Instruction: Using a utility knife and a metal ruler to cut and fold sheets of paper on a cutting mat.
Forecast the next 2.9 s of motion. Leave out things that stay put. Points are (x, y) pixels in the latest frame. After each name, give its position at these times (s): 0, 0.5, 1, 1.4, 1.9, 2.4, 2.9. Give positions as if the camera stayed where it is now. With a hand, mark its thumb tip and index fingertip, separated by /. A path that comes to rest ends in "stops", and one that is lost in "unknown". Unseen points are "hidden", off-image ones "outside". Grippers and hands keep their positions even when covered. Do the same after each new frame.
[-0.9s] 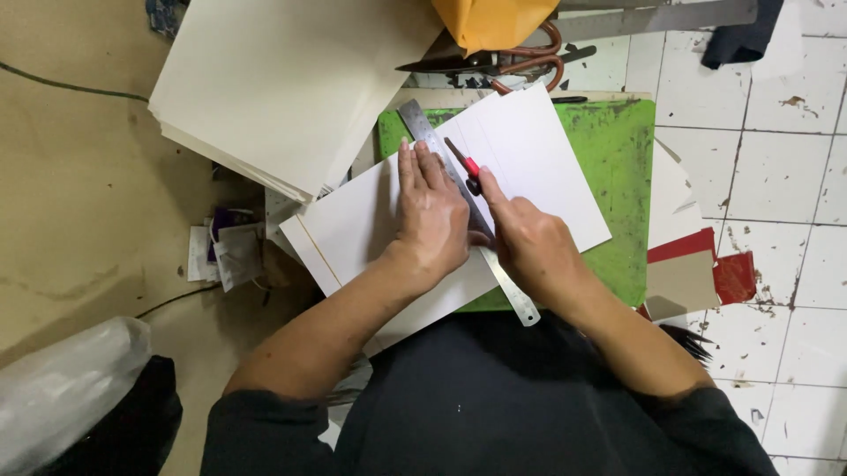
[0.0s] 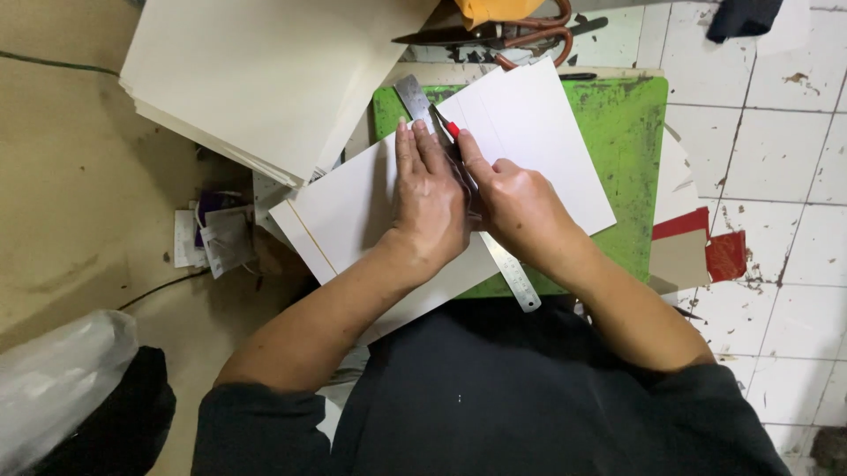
red utility knife: (453, 131) (515, 241) (548, 289) (469, 137) (460, 143) (530, 274) (537, 219)
left hand: (464, 205)/(436, 139) (489, 225)/(438, 135) (490, 224)/(440, 132) (481, 213)/(437, 138) (468, 209)/(436, 139) (492, 224)/(439, 133) (491, 221)/(440, 130)
right hand: (469, 215)/(463, 138) (552, 312)/(526, 249) (595, 360)/(563, 290) (507, 196)/(483, 140) (480, 208)/(472, 151) (571, 345)/(546, 283) (572, 296)/(551, 227)

